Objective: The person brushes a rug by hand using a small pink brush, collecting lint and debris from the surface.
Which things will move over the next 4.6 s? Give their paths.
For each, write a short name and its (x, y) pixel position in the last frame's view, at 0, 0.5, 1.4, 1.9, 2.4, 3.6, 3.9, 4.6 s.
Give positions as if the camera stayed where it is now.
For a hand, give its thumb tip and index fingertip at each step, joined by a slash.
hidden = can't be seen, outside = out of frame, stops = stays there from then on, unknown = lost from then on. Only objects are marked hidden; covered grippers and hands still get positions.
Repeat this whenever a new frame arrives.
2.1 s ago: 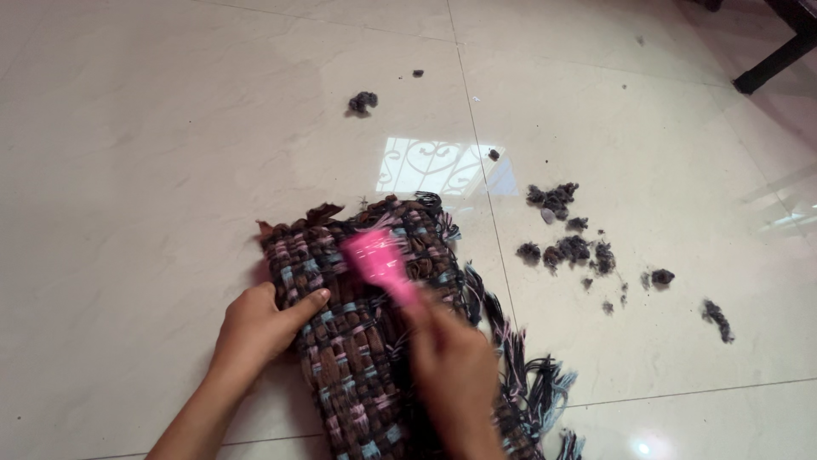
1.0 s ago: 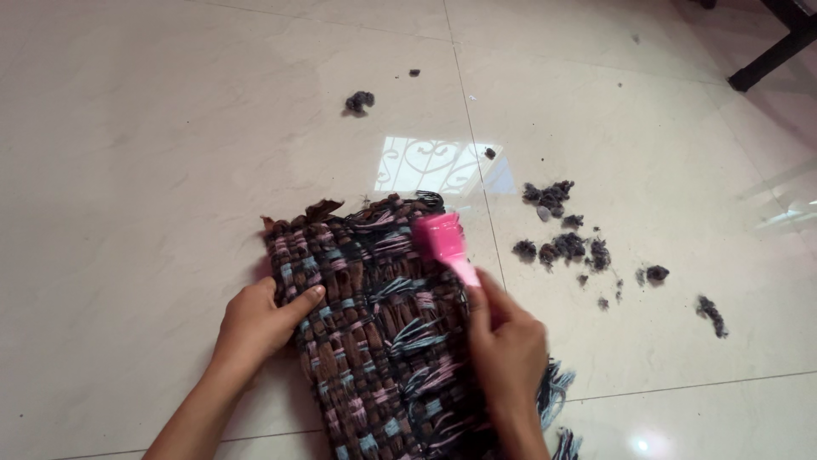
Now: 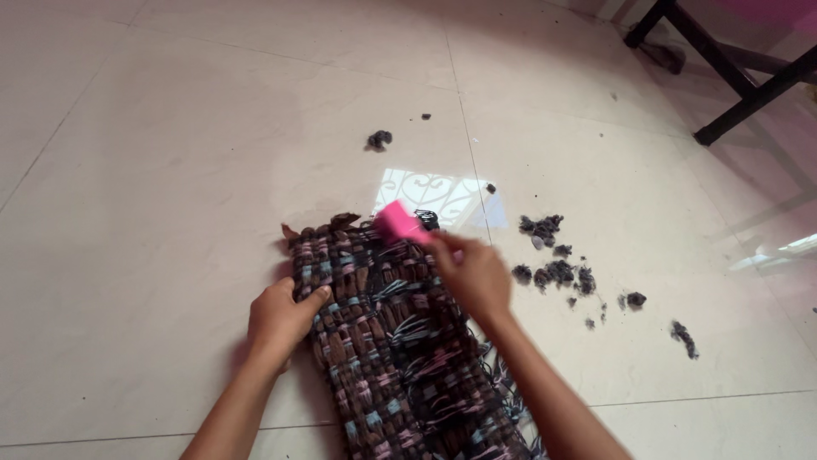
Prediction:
small pink brush: (424, 238) (430, 221) (424, 215) (400, 218) (474, 244) (572, 303) (585, 302) (609, 304)
brown woven fringed rug: (402, 351) (401, 353) (399, 349) (399, 354) (402, 352) (403, 348) (405, 315) (405, 315)
left hand: (326, 293)/(303, 306) (325, 290)/(308, 302) (324, 286)/(309, 294) (326, 290)/(308, 300) (325, 290)/(307, 302) (407, 296)/(396, 276) (546, 287)/(537, 268) (585, 255)/(577, 244)
right hand: (436, 242)/(433, 239) (443, 224)/(439, 221) (434, 224)/(431, 221) (414, 215)/(414, 208) (489, 259)/(490, 251) (581, 312)/(568, 311) (591, 311)/(575, 306) (614, 315)/(615, 301)

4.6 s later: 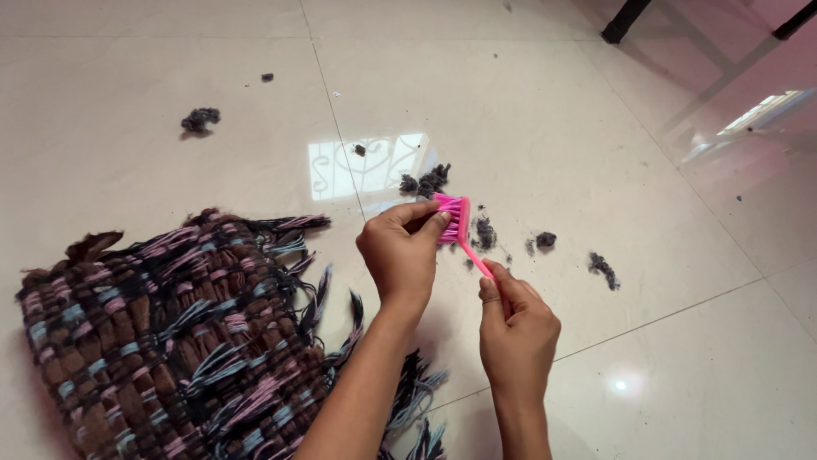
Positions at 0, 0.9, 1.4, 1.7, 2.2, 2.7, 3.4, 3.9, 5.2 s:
small pink brush: (481, 266) (510, 265) (494, 267) (502, 266) (495, 264) (483, 258) (459, 256) (507, 248) (207, 276)
brown woven fringed rug: (192, 358) (192, 358) (192, 358) (192, 358) (192, 358) (232, 375) (136, 368) (136, 368) (143, 367)
left hand: (444, 213)/(435, 201) (436, 207)/(434, 200) (455, 213)/(454, 205) (444, 230)/(441, 225) (411, 243)/(401, 171) (296, 305)/(289, 281) (394, 252)/(380, 214) (422, 254)/(420, 208) (35, 372)/outside
right hand: (486, 278)/(490, 259) (512, 277)/(506, 268) (498, 273)/(497, 264) (505, 276)/(493, 269) (497, 273)/(488, 267) (491, 275)/(494, 260) (470, 271)/(461, 261) (511, 259)/(504, 248) (203, 352)/(228, 266)

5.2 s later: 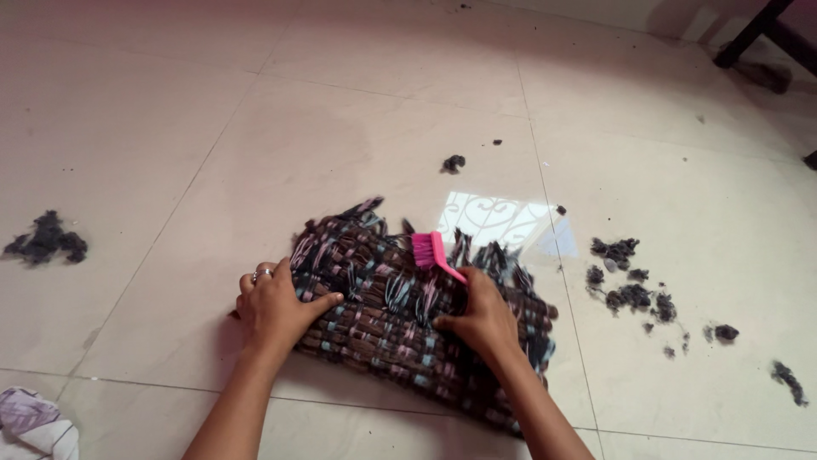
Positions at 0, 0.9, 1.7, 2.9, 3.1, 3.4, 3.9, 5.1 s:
small pink brush: (451, 271) (451, 178) (423, 217) (399, 247) (410, 266) (438, 279) (428, 277) (479, 308)
brown woven fringed rug: (396, 319) (362, 258) (377, 255) (382, 256) (382, 256) (382, 256) (381, 265) (336, 252)
left hand: (342, 300)/(284, 258) (275, 263)/(258, 266) (324, 272)/(326, 272) (373, 269)/(365, 267) (392, 289)/(383, 255) (339, 276)/(343, 274) (349, 268)/(338, 249) (365, 300)/(339, 249)
right hand: (435, 322)/(464, 268) (452, 199)/(465, 193) (452, 218)/(442, 199) (461, 236)/(462, 228) (424, 242)/(415, 252) (471, 239)/(470, 244) (413, 273)/(455, 270) (434, 296)/(464, 279)

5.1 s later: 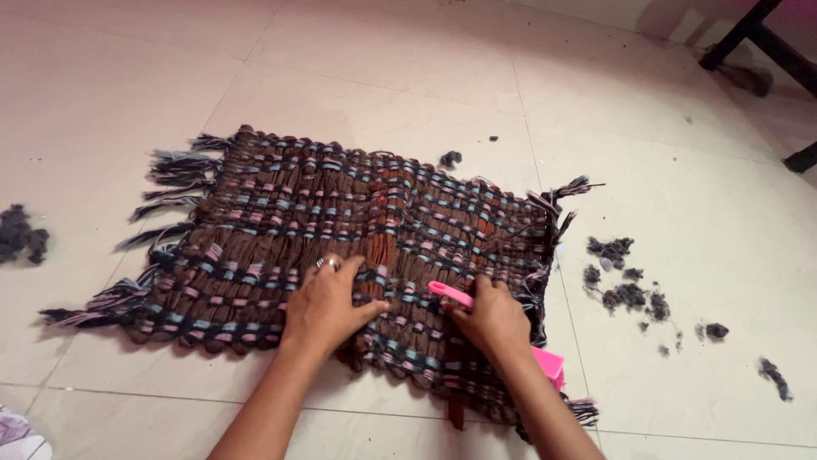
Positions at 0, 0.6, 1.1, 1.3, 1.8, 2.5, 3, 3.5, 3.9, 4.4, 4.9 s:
small pink brush: (492, 319) (477, 308) (543, 290) (568, 261) (529, 337) (565, 341) (620, 345) (594, 356) (610, 359) (618, 361) (579, 352)
brown woven fringed rug: (357, 262) (335, 269) (352, 271) (353, 266) (353, 266) (353, 266) (353, 266) (353, 266) (353, 266) (353, 266) (360, 264)
left hand: (383, 310)/(356, 258) (389, 299)/(378, 249) (416, 304)/(401, 255) (489, 361)/(472, 304) (482, 347)/(464, 280) (510, 354)/(485, 307) (504, 354)/(485, 310) (505, 357)/(487, 312) (502, 357)/(485, 313) (500, 359)/(482, 314) (494, 335)/(478, 331)
right hand: (448, 307)/(476, 290) (431, 309)/(439, 262) (533, 251)/(532, 265) (565, 244)/(568, 244) (558, 399)/(516, 358) (549, 331)/(557, 309) (593, 324)/(606, 319) (564, 331)/(576, 340) (573, 333)/(592, 324) (575, 334)/(595, 326) (551, 328)/(569, 318)

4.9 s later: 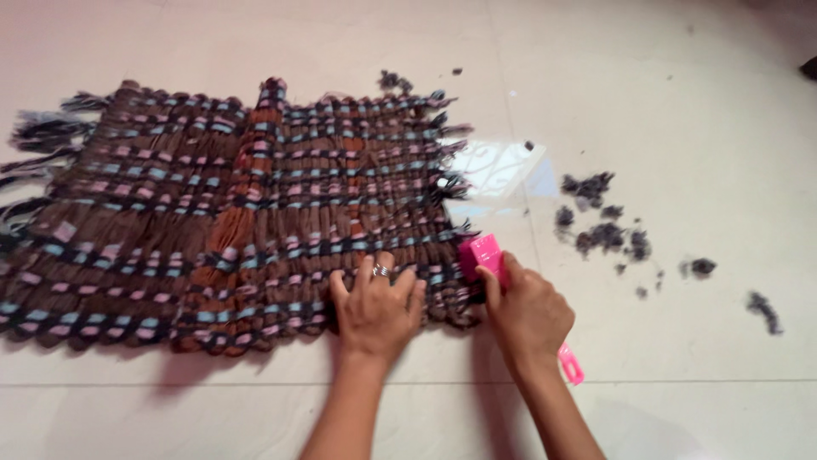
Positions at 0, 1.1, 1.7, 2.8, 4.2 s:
small pink brush: (513, 294) (470, 300) (502, 285) (569, 285) (455, 273)
brown woven fringed rug: (240, 220) (232, 223) (232, 223) (232, 223) (233, 239)
left hand: (417, 284)/(402, 281) (418, 289)/(401, 238) (416, 296)/(406, 251) (421, 298)/(405, 255) (418, 306)/(389, 276)
right hand: (482, 271)/(505, 257) (434, 282)/(451, 258) (474, 257)/(494, 246) (529, 251)/(553, 255) (426, 266)/(443, 243)

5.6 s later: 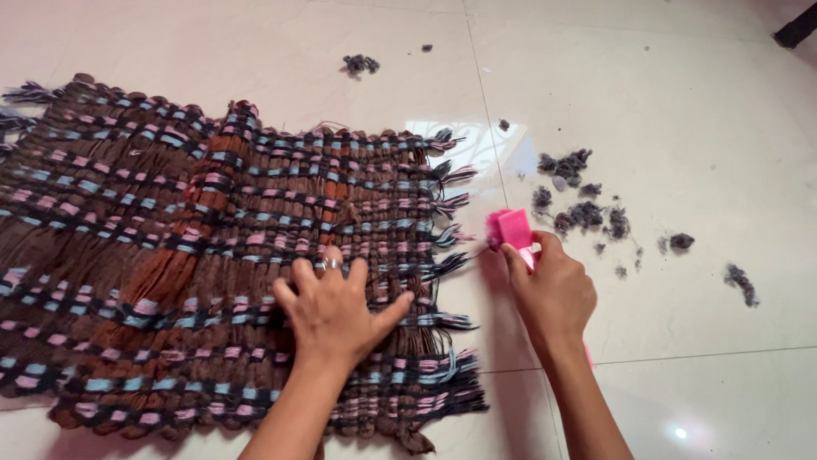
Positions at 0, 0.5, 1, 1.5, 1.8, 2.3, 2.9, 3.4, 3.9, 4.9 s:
small pink brush: (536, 266) (516, 276) (512, 278) (515, 276) (469, 277) (472, 276) (465, 280) (463, 283) (521, 274) (485, 281)
brown woven fringed rug: (204, 262) (229, 268) stops
left hand: (406, 302)/(357, 263) (408, 299)/(377, 233) (410, 298)/(380, 234) (409, 298)/(379, 235) (410, 297)/(380, 234) (409, 297)/(380, 235) (406, 297)/(379, 236) (407, 296)/(378, 236) (409, 299)/(373, 265) (422, 316)/(406, 243)
right hand: (505, 247)/(532, 239) (486, 250)/(508, 232) (480, 250)/(499, 235) (490, 247)/(506, 230) (443, 260)/(453, 237) (444, 265)/(453, 228) (436, 266)/(444, 235) (444, 260)/(455, 231) (516, 237)/(497, 238) (465, 260)/(468, 254)

